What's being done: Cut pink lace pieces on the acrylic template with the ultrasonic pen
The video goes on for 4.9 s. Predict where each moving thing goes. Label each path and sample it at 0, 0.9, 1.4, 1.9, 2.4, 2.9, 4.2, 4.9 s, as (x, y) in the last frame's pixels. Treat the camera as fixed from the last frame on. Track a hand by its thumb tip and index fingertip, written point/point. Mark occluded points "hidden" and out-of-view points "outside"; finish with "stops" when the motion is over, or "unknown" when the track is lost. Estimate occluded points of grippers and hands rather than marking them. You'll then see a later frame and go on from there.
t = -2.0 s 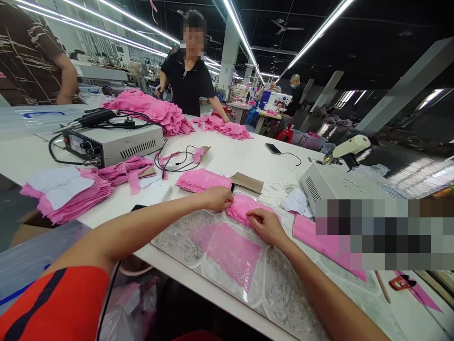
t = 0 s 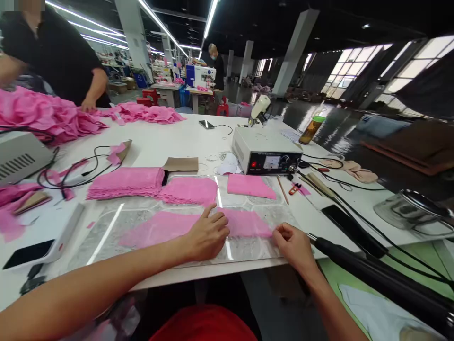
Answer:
plain pink mesh panel: hidden (249, 184) (248, 183) (244, 183) (252, 187) (245, 227) (237, 229) (230, 230)
plain pink mesh panel: hidden hidden hidden (244, 187) (251, 191) (248, 231) (256, 232) (244, 234)
left hand: (221, 235)/(223, 237) (240, 185)/(238, 181) unknown
right hand: (274, 231)/(277, 238) (261, 187)/(257, 187) (257, 189)/(253, 189) (247, 190)/(247, 186) (258, 202)/(253, 202) (264, 241)/(255, 239) (230, 239)/(228, 244) (245, 230)/(242, 231)

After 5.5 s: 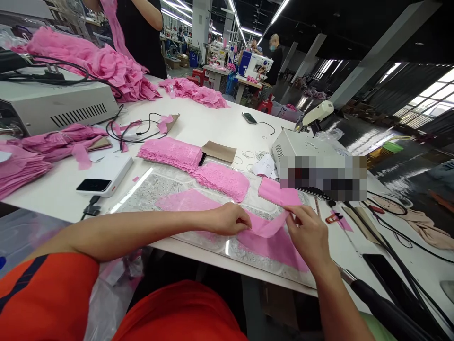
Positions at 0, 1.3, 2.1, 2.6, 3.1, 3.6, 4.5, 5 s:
plain pink mesh panel: (268, 225) (198, 212) (205, 211) (199, 200) stops
left hand: (244, 227)/(249, 233) (181, 201)/(193, 191) (189, 219)/(203, 210) (199, 231)/(215, 217) (255, 252)/(270, 242) (280, 260)/(297, 249) (286, 258)/(295, 241) (285, 260)/(296, 242)
right hand: (289, 212)/(283, 208) (225, 231)/(220, 234) (215, 236)/(207, 229) (271, 254)/(263, 241) (320, 273)/(314, 256) (323, 278)/(319, 259) (318, 270)/(318, 258) (321, 272)/(319, 261)

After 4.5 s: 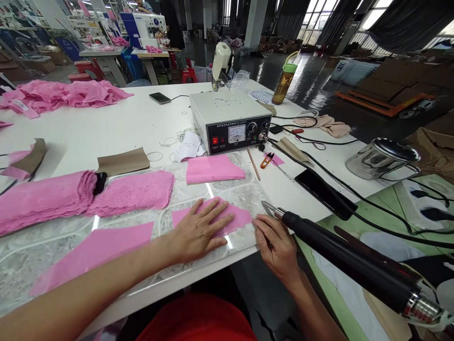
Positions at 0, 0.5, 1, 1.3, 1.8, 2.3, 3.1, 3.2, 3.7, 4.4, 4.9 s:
black ultrasonic pen: (353, 259) (353, 259) (351, 260) (370, 240) (360, 233) (357, 231) (356, 235) (345, 238) (272, 250) (246, 263) (242, 267)
left hand: (227, 242)/(234, 215) (227, 244)/(235, 216) (229, 246)/(235, 217) (229, 246)/(235, 218) (229, 246)/(235, 218) (230, 247)/(235, 218) (222, 240)/(230, 214) (206, 233)/(219, 215) (166, 257)/(191, 247) (172, 263)/(194, 254) (172, 263)/(193, 255)
right hand: (258, 231)/(253, 221) (261, 231)/(254, 223) (305, 232)/(327, 211) (341, 224)/(341, 210) (319, 220)/(318, 212) (315, 217)/(315, 210) (326, 224)/(322, 214) (325, 229)/(321, 217) (259, 247)/(253, 230) (227, 262)/(219, 245) (218, 263)/(210, 248)

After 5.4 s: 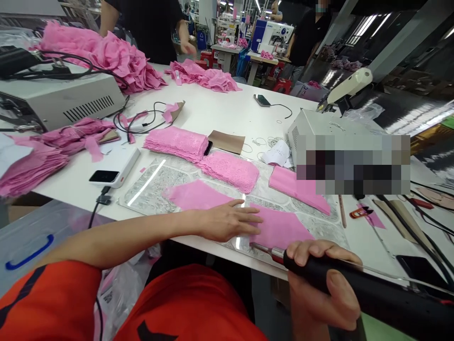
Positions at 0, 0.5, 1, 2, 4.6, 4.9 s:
black ultrasonic pen: (372, 289) (337, 275) (313, 263) (298, 257) hidden (268, 234)
left hand: (242, 230)/(258, 234) (207, 231)/(222, 225) (204, 236)/(220, 224) (203, 239)/(219, 223) (182, 195)/(196, 196) (165, 194)/(183, 198)
right hand: (329, 271)/(330, 258) (308, 263)/(305, 243) (286, 253)/(284, 234) (266, 242)/(268, 234) unknown

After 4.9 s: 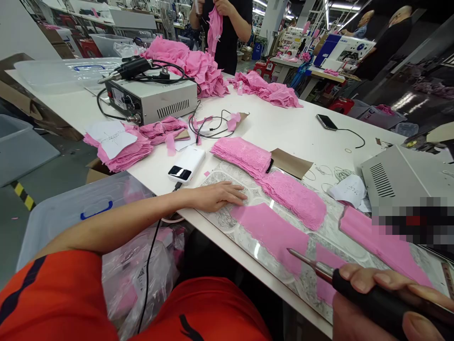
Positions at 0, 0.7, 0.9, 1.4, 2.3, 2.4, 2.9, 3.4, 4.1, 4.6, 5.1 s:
black ultrasonic pen: (394, 311) (314, 243) (311, 239) (308, 237) (314, 228) (314, 228) (387, 231) (438, 243) outside outside outside
left hand: (230, 201)/(246, 210) (220, 200)/(239, 215) (219, 201)/(239, 216) (219, 201)/(238, 215) (215, 198)/(235, 212) (215, 199)/(234, 212) (235, 207)/(247, 212) (262, 220)/(268, 215) (266, 223)/(274, 218) (266, 223)/(274, 219) (256, 223)/(264, 214)
right hand: (393, 315)/(411, 298) (275, 218)/(282, 214) (275, 217)/(283, 213) (271, 216)/(279, 214) (279, 208)/(285, 208) (276, 207)/(283, 208) (340, 203)/(354, 203) (377, 211)/(391, 211) (421, 253)/(432, 253) (407, 247)/(414, 251) (405, 240)/(417, 240)

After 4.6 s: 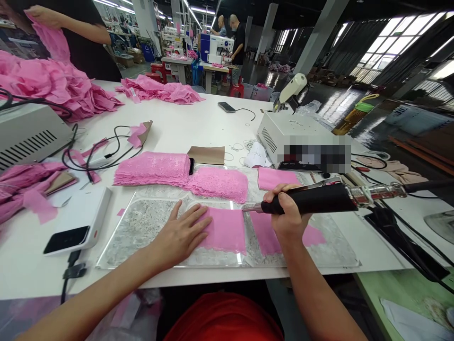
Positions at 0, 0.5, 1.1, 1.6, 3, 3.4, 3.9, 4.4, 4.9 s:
black ultrasonic pen: (312, 200) (308, 196) (243, 186) (240, 185) (233, 191) (232, 191) (225, 197) (251, 184) (265, 187)
left hand: (205, 231)/(212, 220) (194, 238)/(201, 223) (192, 241)/(199, 226) (193, 242)/(198, 227) (169, 259)/(179, 243) (169, 259)/(179, 243) (168, 260)/(179, 244) (168, 256)/(180, 239) (188, 242)/(198, 227)
right hand: (279, 194)/(284, 193) (274, 191)/(279, 187) (218, 185)/(223, 182) (214, 185)/(220, 184) (209, 192)/(214, 188) (206, 193)/(212, 192) (201, 200)/(205, 196) (223, 186)/(227, 181) (238, 185)/(243, 182)

